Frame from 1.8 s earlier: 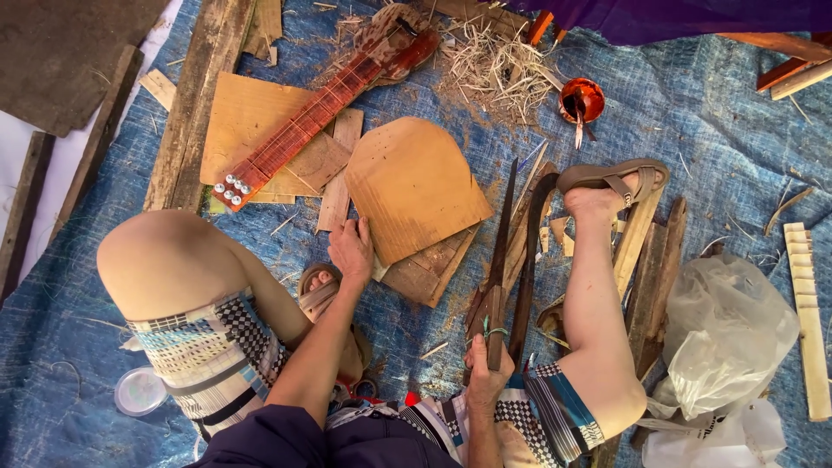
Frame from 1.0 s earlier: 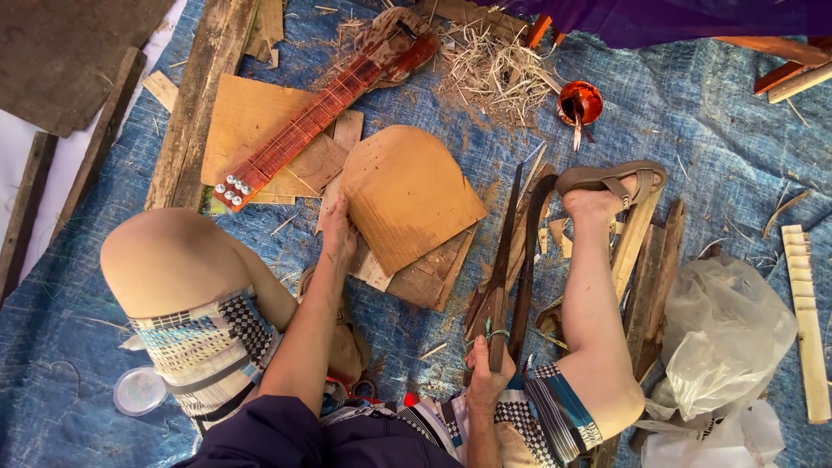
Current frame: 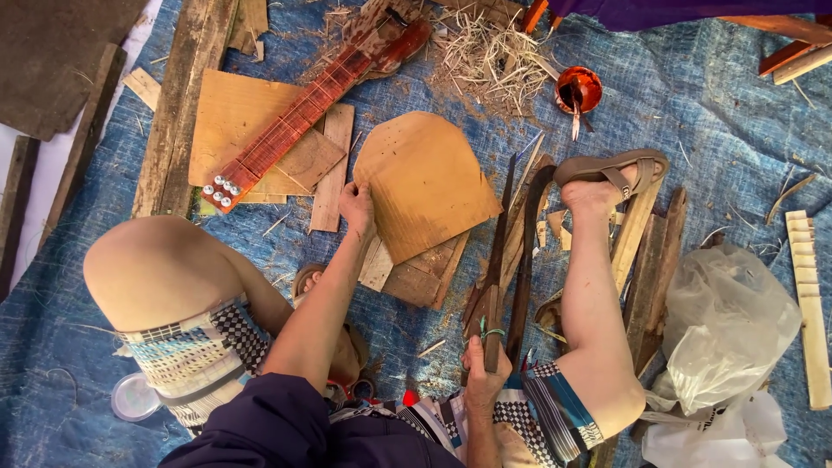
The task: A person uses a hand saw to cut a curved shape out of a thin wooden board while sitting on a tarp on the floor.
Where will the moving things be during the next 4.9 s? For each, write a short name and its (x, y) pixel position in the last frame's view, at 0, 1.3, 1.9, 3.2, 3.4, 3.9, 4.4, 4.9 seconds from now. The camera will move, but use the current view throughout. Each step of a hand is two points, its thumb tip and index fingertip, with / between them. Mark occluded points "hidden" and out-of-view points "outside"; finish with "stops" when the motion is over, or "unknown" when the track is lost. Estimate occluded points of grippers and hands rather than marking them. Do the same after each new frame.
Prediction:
hand saw with wooden handle: (495, 268) (483, 264) (478, 268) (479, 271) (473, 231) (479, 270) (474, 244) (473, 274)
left hand: (364, 185)/(364, 184) (455, 206)/(452, 200) (452, 203)/(451, 200) (455, 205)/(452, 202) (452, 207)/(451, 201) (453, 210)/(449, 204) stops
right hand: (474, 340)/(471, 348) (470, 354)/(468, 363) (468, 361)/(468, 376) (470, 359)/(468, 368) (463, 316)/(462, 332) (477, 367)/(475, 379) (467, 333)/(465, 342) (462, 358)/(461, 370)

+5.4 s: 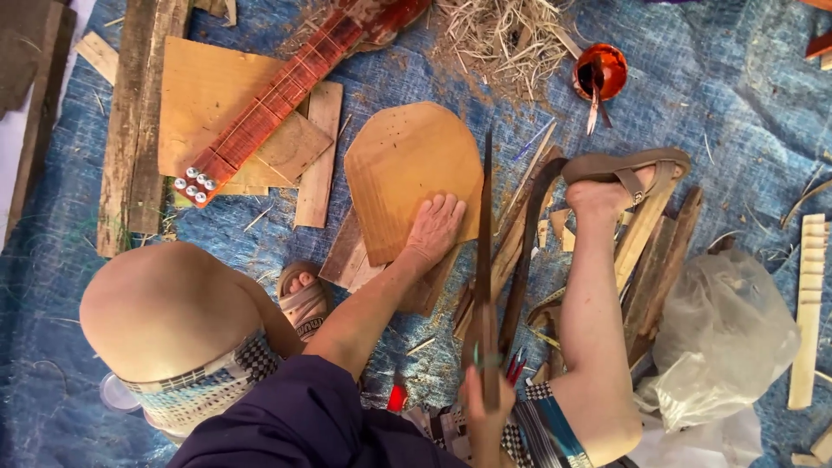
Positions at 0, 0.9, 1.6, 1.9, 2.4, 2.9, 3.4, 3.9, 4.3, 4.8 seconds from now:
hand saw with wooden handle: (484, 273) (484, 237) (480, 280) (490, 222) (484, 261) (481, 292) (484, 277) (494, 237) (480, 262) (485, 224)
left hand: (457, 215)/(456, 208) (456, 217)/(455, 210) (458, 217)/(458, 210) (460, 219)/(461, 214) (460, 218)/(460, 211) (461, 217)/(460, 213) (460, 215)/(460, 210) (466, 217)/(466, 209) (463, 229)/(461, 225) (464, 227)/(461, 222)
right hand: (468, 366)/(465, 379) (465, 328)/(462, 335) (460, 372)/(456, 379) (470, 308)/(463, 330) (464, 349)/(460, 359) (460, 377)/(456, 383) (464, 365)/(459, 375) (475, 327)/(471, 334) (627, 193)/(612, 173) (644, 185)/(618, 171)

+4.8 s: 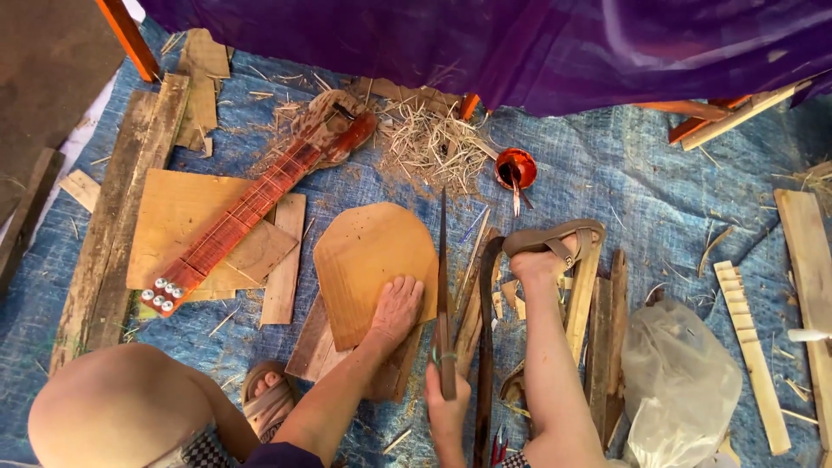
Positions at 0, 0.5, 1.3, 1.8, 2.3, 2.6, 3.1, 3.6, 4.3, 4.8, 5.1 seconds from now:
hand saw with wooden handle: (442, 295) (442, 313) (451, 284) (448, 318) (447, 350) (451, 296) (451, 335) (453, 315) (450, 334) (453, 346) (455, 335)
thin wooden board with rounded top: (376, 272) (377, 277) (384, 263) (384, 268) (382, 264) (384, 267) (371, 260) (382, 261) (379, 254) (384, 255) (386, 250)
left hand: (421, 299)/(418, 295) (421, 299)/(418, 297) (426, 295)/(424, 291) (424, 292)/(423, 287) (423, 292)/(422, 287) (425, 293)/(423, 288) (424, 280)/(421, 275) (422, 282)/(422, 279) (419, 280)/(419, 277) stops
right hand: (566, 242)/(544, 234) (558, 244)/(542, 232) (547, 242)/(530, 237) (440, 407)/(437, 423) (437, 442)/(433, 459) (443, 382)/(441, 390) (455, 427)/(455, 438) (449, 407)/(448, 423) (448, 434)/(445, 438) (446, 444)/(441, 454) (447, 436)/(443, 445)

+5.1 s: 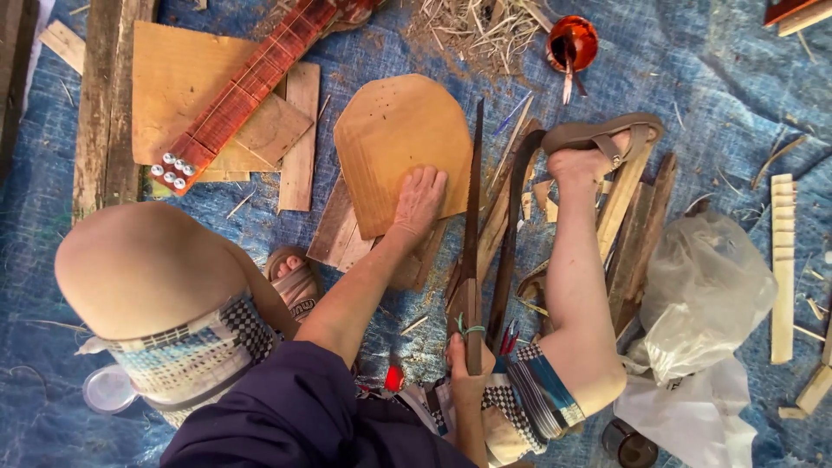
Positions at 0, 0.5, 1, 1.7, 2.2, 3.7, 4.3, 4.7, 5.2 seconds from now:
hand saw with wooden handle: (471, 246) (484, 274) (492, 270) (489, 264) (485, 265) (492, 255) (492, 253) (492, 254) (490, 247)
thin wooden board with rounded top: (403, 153) (423, 180) (432, 165) (424, 163) (418, 168) (430, 157) stops
left hand: (436, 183)/(438, 183) (402, 216)/(360, 195) (389, 199)/(362, 193) (379, 200)/(354, 207) (371, 208)/(362, 194) (376, 202)/(366, 185) (376, 202)/(366, 186) (377, 209)/(363, 184) (463, 180)/(455, 174)
right hand: (455, 339)/(450, 347) (463, 357)/(461, 369) (471, 347)/(470, 356) (469, 342)/(470, 354) (465, 346)/(467, 360) (469, 341)/(469, 348) (469, 339)/(471, 345) (470, 341)/(471, 349) (468, 335)/(468, 343)

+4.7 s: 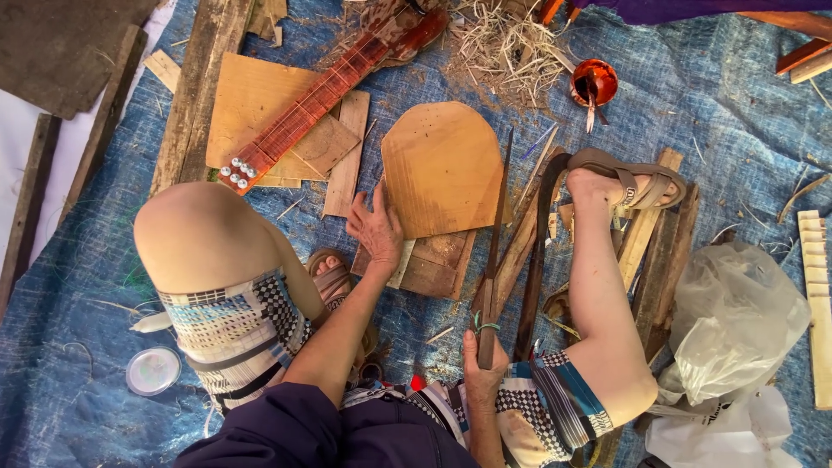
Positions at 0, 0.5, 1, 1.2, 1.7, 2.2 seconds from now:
hand saw with wooden handle: (493, 254) (491, 250) (488, 228) (500, 244) (498, 219) (494, 217)
thin wooden board with rounded top: (442, 169) (441, 167) (425, 166) (435, 167) (435, 182) (435, 180)
left hand: (392, 209)/(382, 185) (470, 190)/(463, 184) (471, 191)/(467, 182) (469, 192)/(468, 166) (467, 207)/(469, 176) (464, 202)/(462, 171)
right hand: (468, 334)/(469, 343) (467, 330)/(466, 338) (471, 305)/(468, 317) (491, 321)/(487, 336) (480, 294)/(475, 301) (473, 291)/(470, 298)

